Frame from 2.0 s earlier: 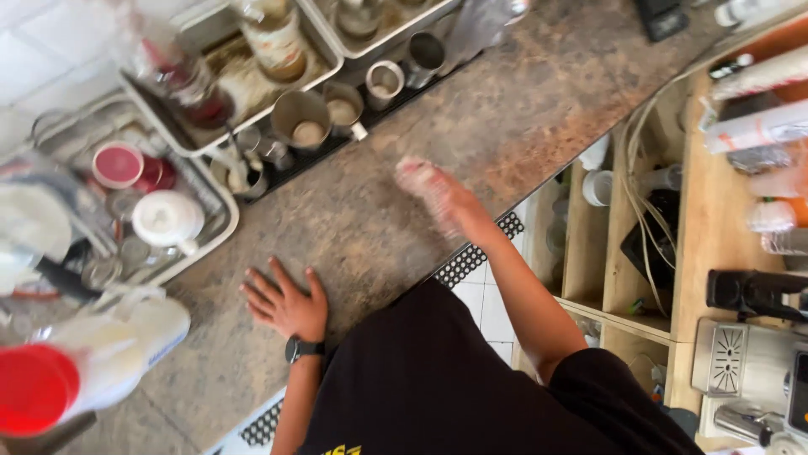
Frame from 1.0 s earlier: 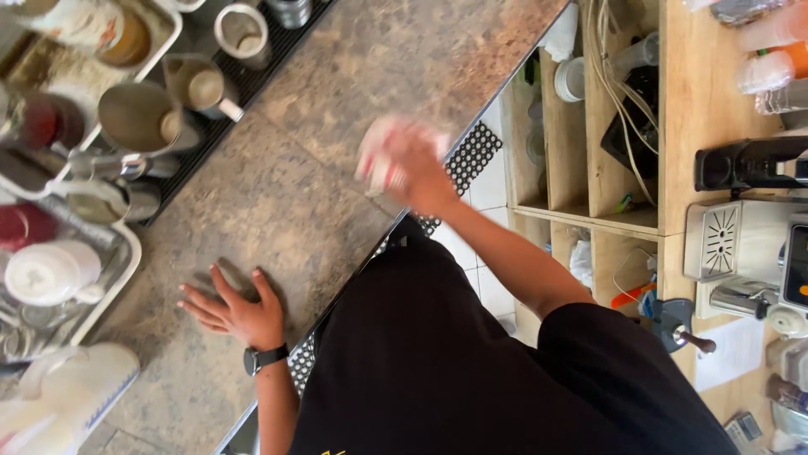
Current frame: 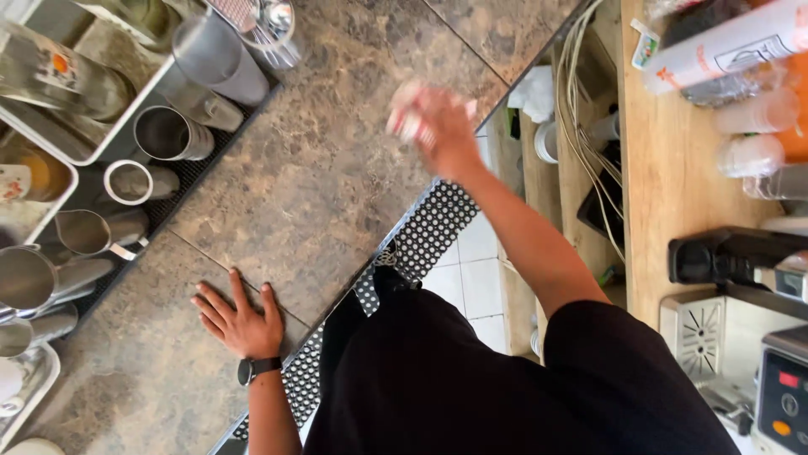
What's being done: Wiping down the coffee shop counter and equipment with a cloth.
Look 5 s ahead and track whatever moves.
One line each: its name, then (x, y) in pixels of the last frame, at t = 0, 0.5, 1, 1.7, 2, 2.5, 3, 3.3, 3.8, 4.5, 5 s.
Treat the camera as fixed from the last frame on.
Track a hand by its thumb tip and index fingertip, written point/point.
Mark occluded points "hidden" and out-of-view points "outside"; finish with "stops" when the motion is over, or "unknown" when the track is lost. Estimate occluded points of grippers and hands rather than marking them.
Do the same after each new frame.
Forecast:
red and white checked cloth: (427, 116) (358, 154) (357, 90) (345, 163) (377, 98) (356, 216) (290, 224) (430, 127) (409, 116) outside (386, 18)
left hand: (270, 287)/(234, 269) (265, 285)/(228, 269) (265, 285)/(234, 268) (267, 285)/(227, 272) (268, 284)/(232, 273) (269, 292)/(230, 280) (256, 290)/(211, 279) (259, 292)/(216, 278) (317, 219)/(288, 210) (357, 158)/(337, 143) (357, 154)/(340, 139)
right hand: (415, 139)/(415, 100) (355, 188)/(341, 153) (354, 130)/(326, 67) (341, 196)/(323, 158) (364, 126)/(363, 83) (352, 243)/(332, 211) (291, 256)/(271, 219) (405, 136)/(433, 101) (405, 147)/(391, 111) outside (386, 55)/(372, 8)

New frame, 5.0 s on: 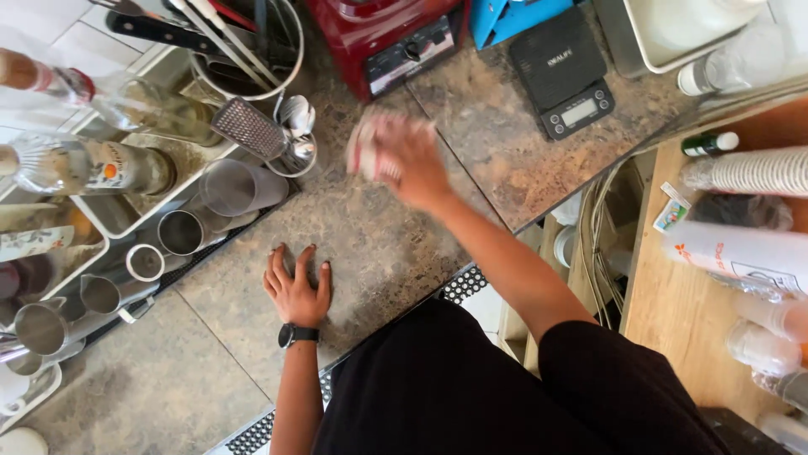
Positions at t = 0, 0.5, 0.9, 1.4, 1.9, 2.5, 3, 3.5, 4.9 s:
red and white checked cloth: (386, 144) (357, 118) (471, 102) (510, 154) (593, 140) (611, 109) (561, 163) (475, 140) (430, 224)
left hand: (328, 262)/(314, 247) (324, 259)/(313, 244) (322, 258)/(311, 242) (325, 255)/(314, 239) (319, 250)/(308, 232) (317, 253)/(306, 234) stops
right hand: (381, 173)/(372, 136) (341, 143)/(351, 106) (449, 125)/(476, 94) (481, 179)/(508, 145) (569, 152)/(598, 135) (590, 122)/(617, 109) (534, 174)/(575, 159) (458, 165)/(473, 131) (425, 253)/(414, 219)

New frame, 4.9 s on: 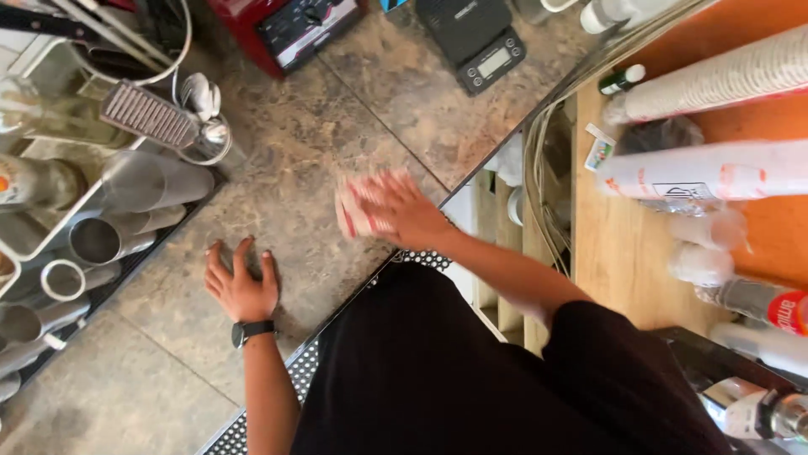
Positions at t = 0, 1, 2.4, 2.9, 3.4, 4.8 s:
red and white checked cloth: (375, 205) (393, 154) (326, 211) (368, 194) (215, 279) (213, 299)
left hand: (269, 254)/(251, 240) (216, 261)/(226, 251) (224, 280)/(218, 263) (221, 281)/(215, 264) (273, 283)/(238, 257) (273, 298)/(238, 274)
right hand: (375, 235)/(357, 202) (372, 177)/(396, 142) (321, 241)/(319, 201) (350, 218)/(365, 184) (333, 215)/(339, 184) (334, 213)/(339, 178)

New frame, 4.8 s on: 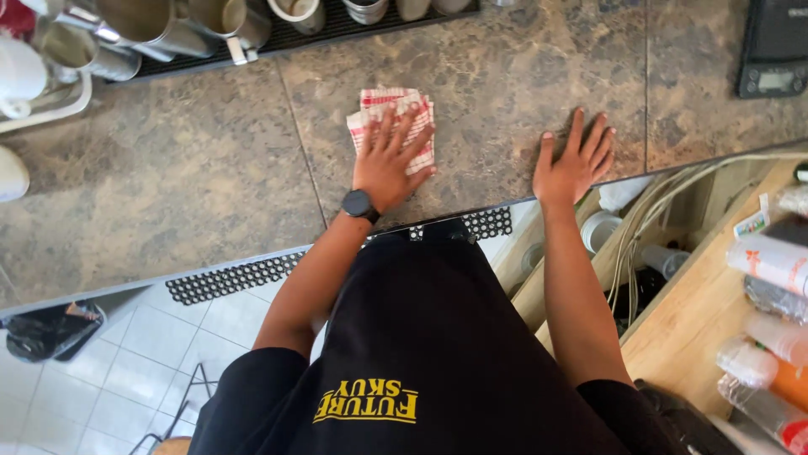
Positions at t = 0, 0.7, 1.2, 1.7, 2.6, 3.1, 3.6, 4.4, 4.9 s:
red and white checked cloth: (391, 130) (403, 144) (316, 139) (462, 154) (467, 162) (625, 119) (580, 99) (672, 107) (677, 82)
left hand: (437, 170)/(434, 125) (433, 175)/(438, 140) (374, 152)/(359, 119) (421, 175)/(480, 160) (454, 169)/(451, 141) (458, 138)/(449, 98) (467, 146)/(456, 108) (479, 118)/(459, 83) outside
right hand: (544, 137)/(578, 111) (545, 136)/(578, 112) (549, 145)/(584, 120) (430, 235)/(424, 184) (438, 193)/(434, 172) (605, 138)/(631, 103) (550, 132)/(569, 87) (633, 127)/(656, 102) (640, 97)/(676, 72)

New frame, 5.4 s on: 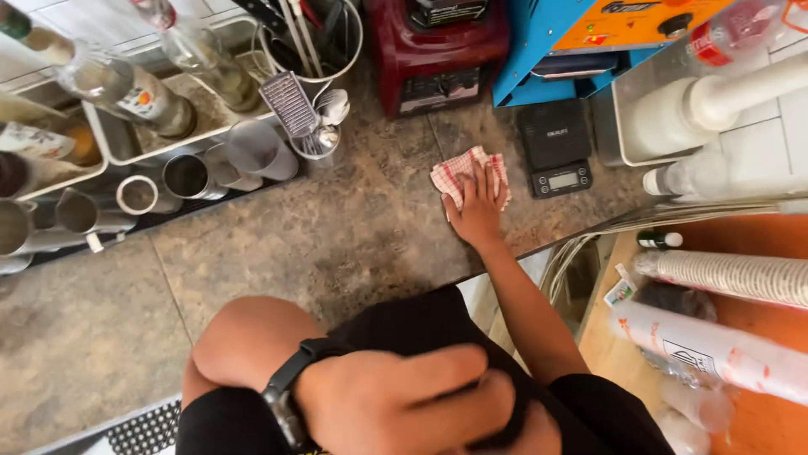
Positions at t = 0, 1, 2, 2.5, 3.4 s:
red and white checked cloth: (470, 179) outside outside outside outside
left hand: (495, 388)/(519, 401) (356, 222)/(342, 195) (351, 219)/(338, 195) stops
right hand: (444, 194)/(460, 175) outside outside outside outside

